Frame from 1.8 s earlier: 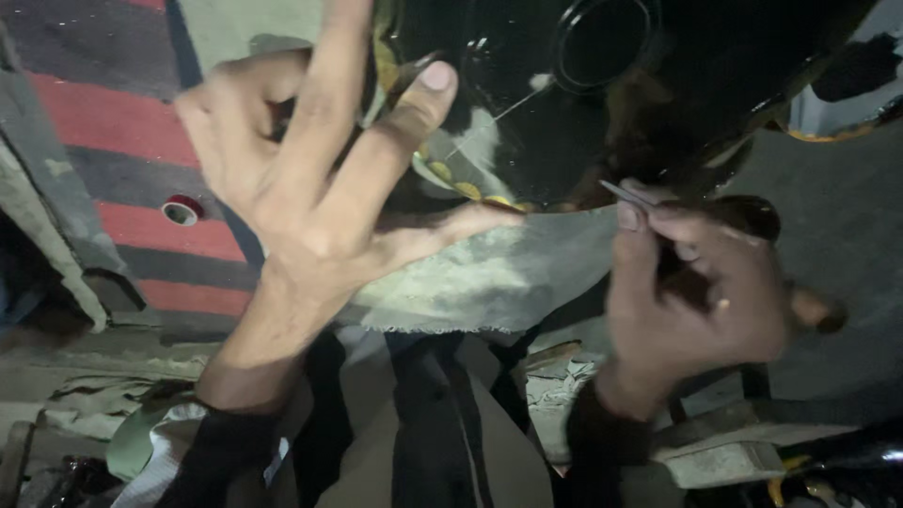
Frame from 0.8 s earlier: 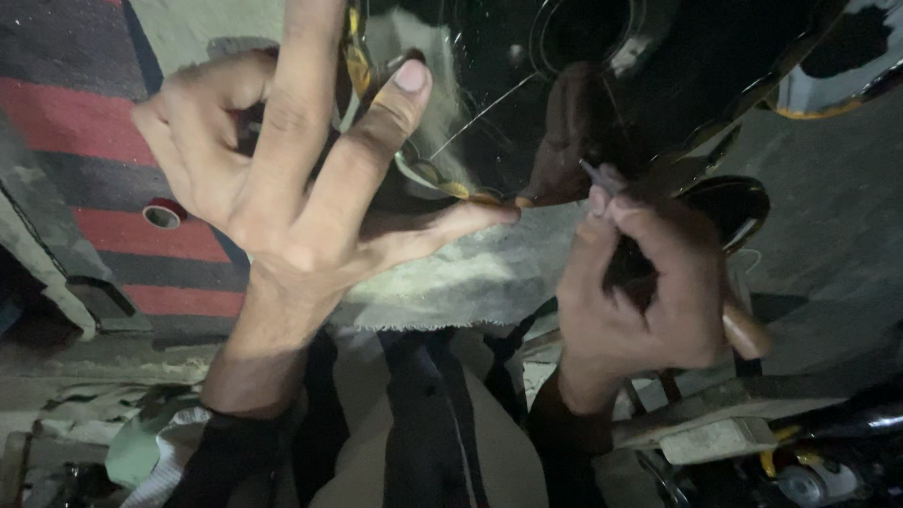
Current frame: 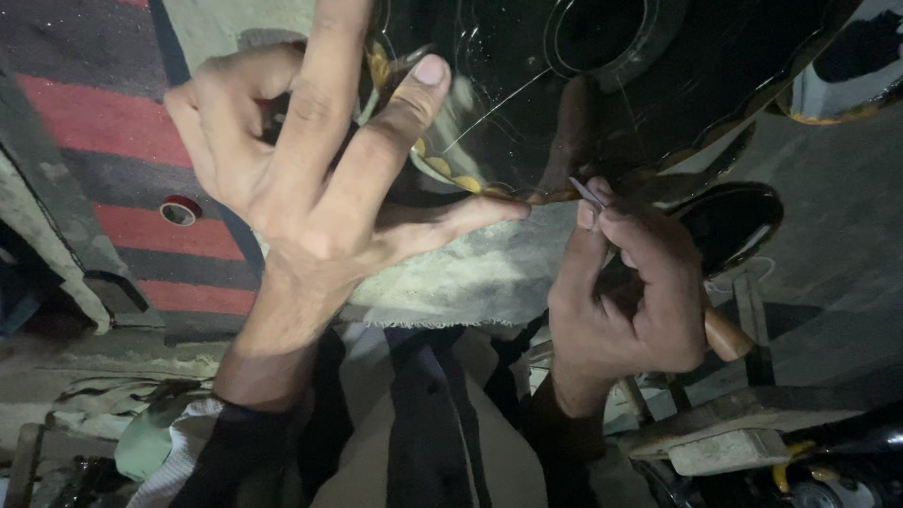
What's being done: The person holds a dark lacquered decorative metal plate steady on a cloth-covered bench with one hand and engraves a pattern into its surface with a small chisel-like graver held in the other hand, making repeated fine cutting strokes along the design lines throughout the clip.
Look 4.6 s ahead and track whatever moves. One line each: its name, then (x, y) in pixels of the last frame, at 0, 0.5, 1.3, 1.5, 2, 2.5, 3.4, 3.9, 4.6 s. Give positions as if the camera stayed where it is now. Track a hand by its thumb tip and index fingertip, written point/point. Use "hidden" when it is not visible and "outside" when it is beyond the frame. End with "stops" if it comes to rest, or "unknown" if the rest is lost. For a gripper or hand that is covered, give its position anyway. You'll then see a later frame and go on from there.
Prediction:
dark lacquered scalloped metal plate: (597, 56) (602, 54) (612, 48) (611, 51) (620, 61) (619, 66) (623, 73) (634, 75) (638, 72)
wooden-handled metal graver: (657, 264) (651, 271) (680, 224) (662, 217) (671, 217) (687, 212) (702, 221) (716, 226) (706, 264)
left hand: (521, 208)/(426, 69) (526, 202)/(435, 63) (519, 211)/(445, 68) (518, 205)/(444, 74) (524, 211)/(449, 63) (522, 216)/(444, 79) (528, 219)/(448, 89) (537, 220)/(450, 97) (531, 230)/(472, 80)
right hand: (594, 205)/(610, 205) (581, 220)/(596, 217) (576, 187)/(600, 189) (562, 179)/(581, 192) (561, 180)/(573, 190) (563, 195)/(580, 186) (571, 207)/(598, 204) (597, 224)/(622, 219) (655, 202)/(677, 205)

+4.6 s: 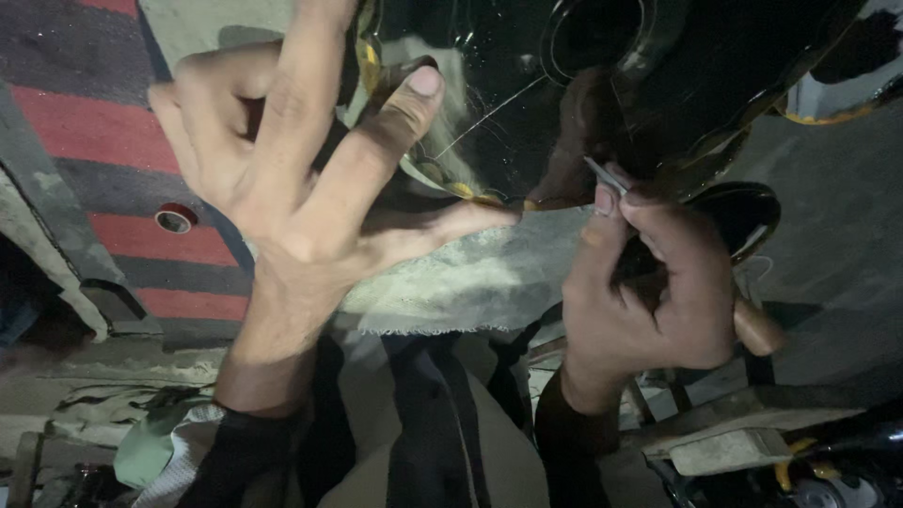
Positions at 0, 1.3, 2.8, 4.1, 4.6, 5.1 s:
dark lacquered scalloped metal plate: (593, 59) (576, 62) (576, 56) (548, 89) stops
wooden-handled metal graver: (680, 251) (649, 264) (626, 263) (616, 244) (616, 252) (621, 260)
left hand: (501, 223)/(431, 74) (490, 216)/(412, 74) (484, 209)/(396, 82) (491, 238)/(400, 82) (483, 234)/(403, 85) (503, 233)/(410, 81)
right hand: (628, 192)/(649, 195) (573, 207)/(589, 209) (558, 215)/(580, 210) (548, 199)/(563, 194) (542, 200)/(557, 205) (547, 211)/(555, 217)

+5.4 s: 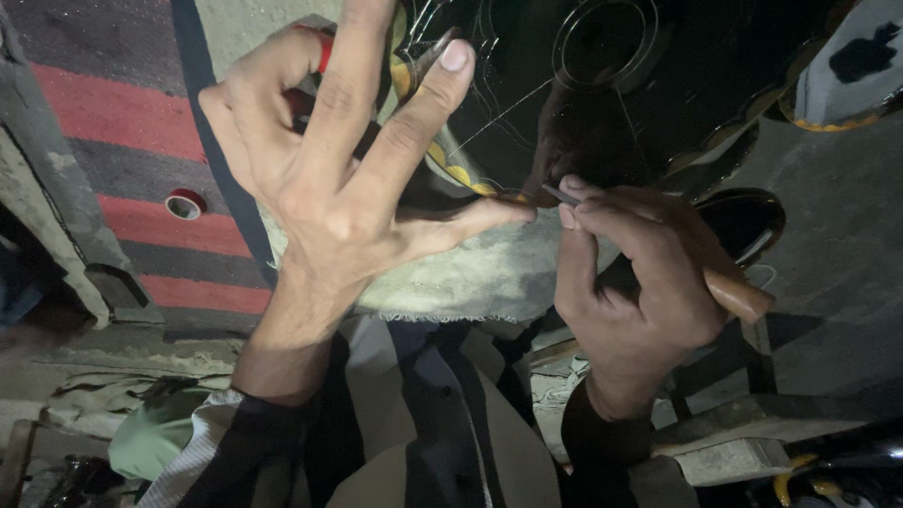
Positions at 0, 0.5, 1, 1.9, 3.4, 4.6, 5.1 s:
dark lacquered scalloped metal plate: (604, 63) (609, 61) (612, 55) (606, 62) (617, 59) stops
wooden-handled metal graver: (655, 247) (671, 224) (642, 201) (650, 196) (669, 203) (681, 245) (689, 247)
left hand: (546, 206)/(461, 49) (542, 205)/(449, 49) (538, 200)/(443, 69) (522, 205)/(430, 84) (522, 200)/(432, 80) (541, 209)/(449, 103) (535, 202)/(448, 109)
right hand: (574, 208)/(588, 210) (581, 177)/(602, 173) (561, 158)/(572, 173) (540, 166)/(555, 170) (578, 214)/(594, 214) (628, 185)/(649, 192) (624, 177)/(647, 186)

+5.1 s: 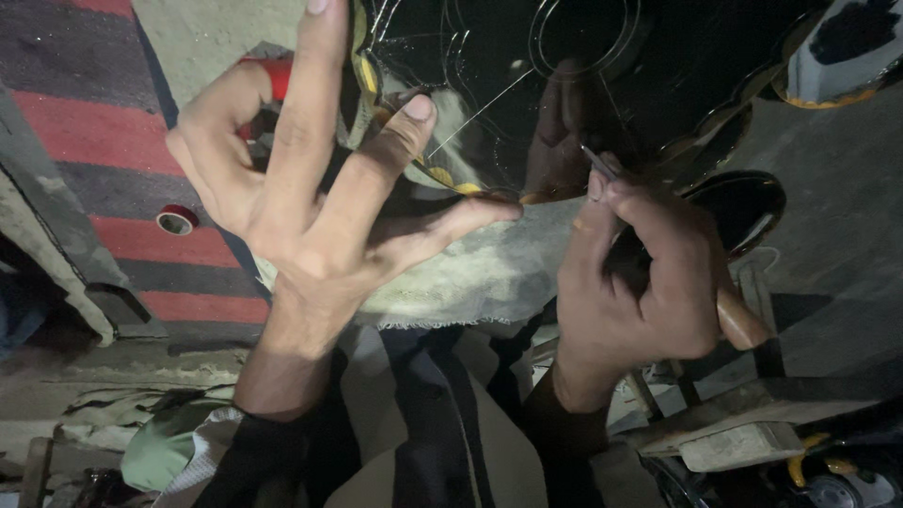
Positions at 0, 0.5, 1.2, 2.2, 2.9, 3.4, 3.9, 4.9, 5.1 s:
wooden-handled metal graver: (669, 243) (659, 255) (640, 261) (674, 251) (626, 204) (639, 193) (641, 195) (668, 196) (745, 204)
left hand: (506, 207)/(410, 118) (520, 209)/(417, 105) (513, 205)/(415, 104) (504, 197)/(402, 105) (495, 193)/(405, 113) (489, 194)/(405, 107) (489, 190)/(404, 109) (501, 201)/(401, 114) (515, 202)/(400, 122)
right hand: (600, 174)/(623, 182) (594, 194)/(612, 192) (573, 198)/(590, 199) (576, 202)/(600, 198) (533, 152)/(548, 168) (528, 176)/(540, 170) (517, 180)/(529, 166) (557, 201)/(575, 200) (616, 183)/(662, 174)

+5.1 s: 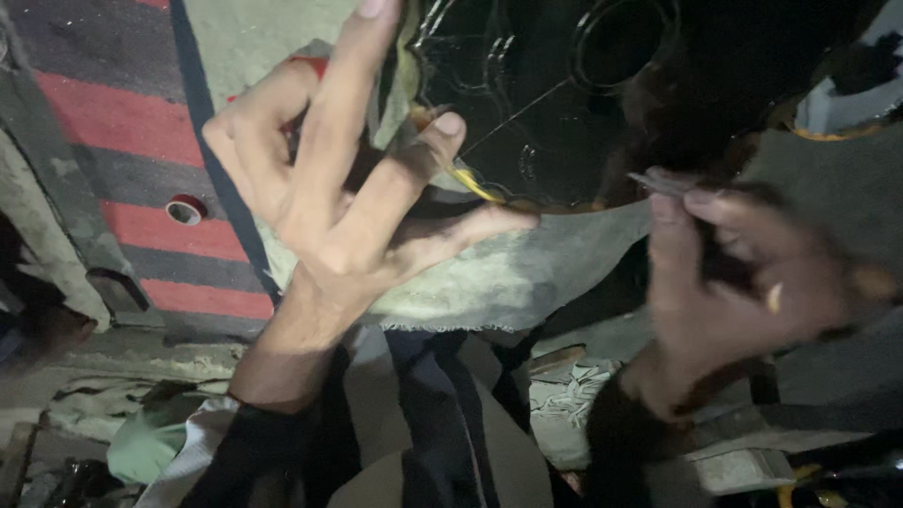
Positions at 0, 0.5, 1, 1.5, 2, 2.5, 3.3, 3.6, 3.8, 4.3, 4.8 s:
wooden-handled metal graver: (762, 231) (680, 263) (675, 262) (666, 268) (654, 273) (648, 276) (737, 234) (804, 211) (692, 218) (663, 215) (685, 208)
left hand: (540, 215)/(433, 130) (537, 211)/(425, 145) (539, 204)/(425, 137) (546, 199)/(427, 137) (543, 206)/(427, 138) (543, 208)/(429, 137) (537, 211)/(444, 126) (519, 211)/(450, 90) (527, 207)/(451, 99) (514, 204)/(451, 102) (516, 196)/(450, 89)
right hand: (634, 203)/(681, 197) (630, 201)/(653, 205) (626, 194)/(643, 204) (608, 208)/(627, 213) (597, 206)/(614, 210) (595, 212)/(610, 212) (663, 196)/(695, 207) (693, 171)/(731, 162) (606, 191)/(636, 191) (561, 169)/(576, 179) (559, 193)/(570, 185)

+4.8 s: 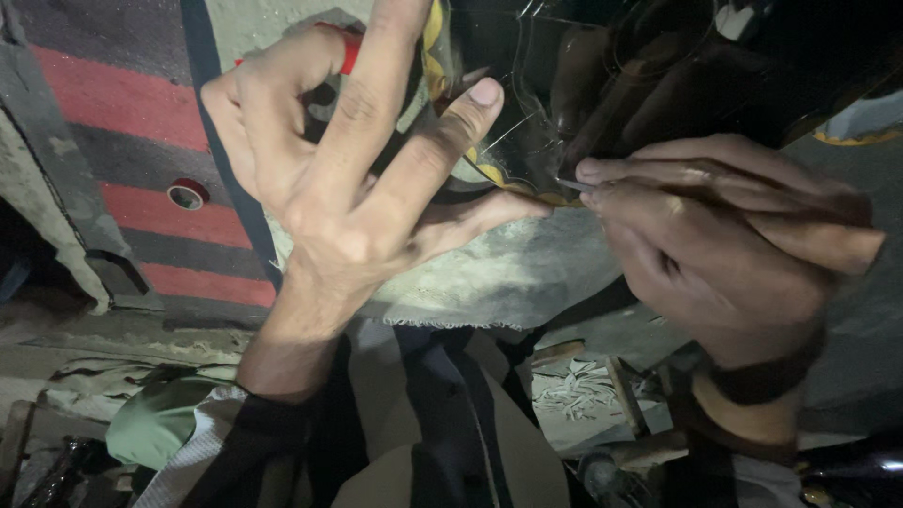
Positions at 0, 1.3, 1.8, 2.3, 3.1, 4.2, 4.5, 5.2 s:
dark lacquered scalloped metal plate: (653, 56) (671, 37) (674, 35) (674, 39) (668, 38) (665, 51) (669, 54) (671, 61)
wooden-handled metal graver: (720, 217) (727, 259) (728, 266) (702, 278) (673, 287) (723, 228) (737, 223) (749, 219)
left hand: (545, 198)/(481, 84) (544, 215)/(493, 94) (548, 210)/(493, 90) (551, 200)/(487, 95) (547, 200)/(487, 95) (547, 209)/(491, 102) stops
right hand: (586, 195)/(601, 188) (668, 195)/(695, 202) (656, 192)/(681, 201) (636, 205)/(656, 209) (608, 228)/(626, 225) (624, 166)/(637, 181) (620, 181)/(634, 163) (607, 202)/(621, 204)

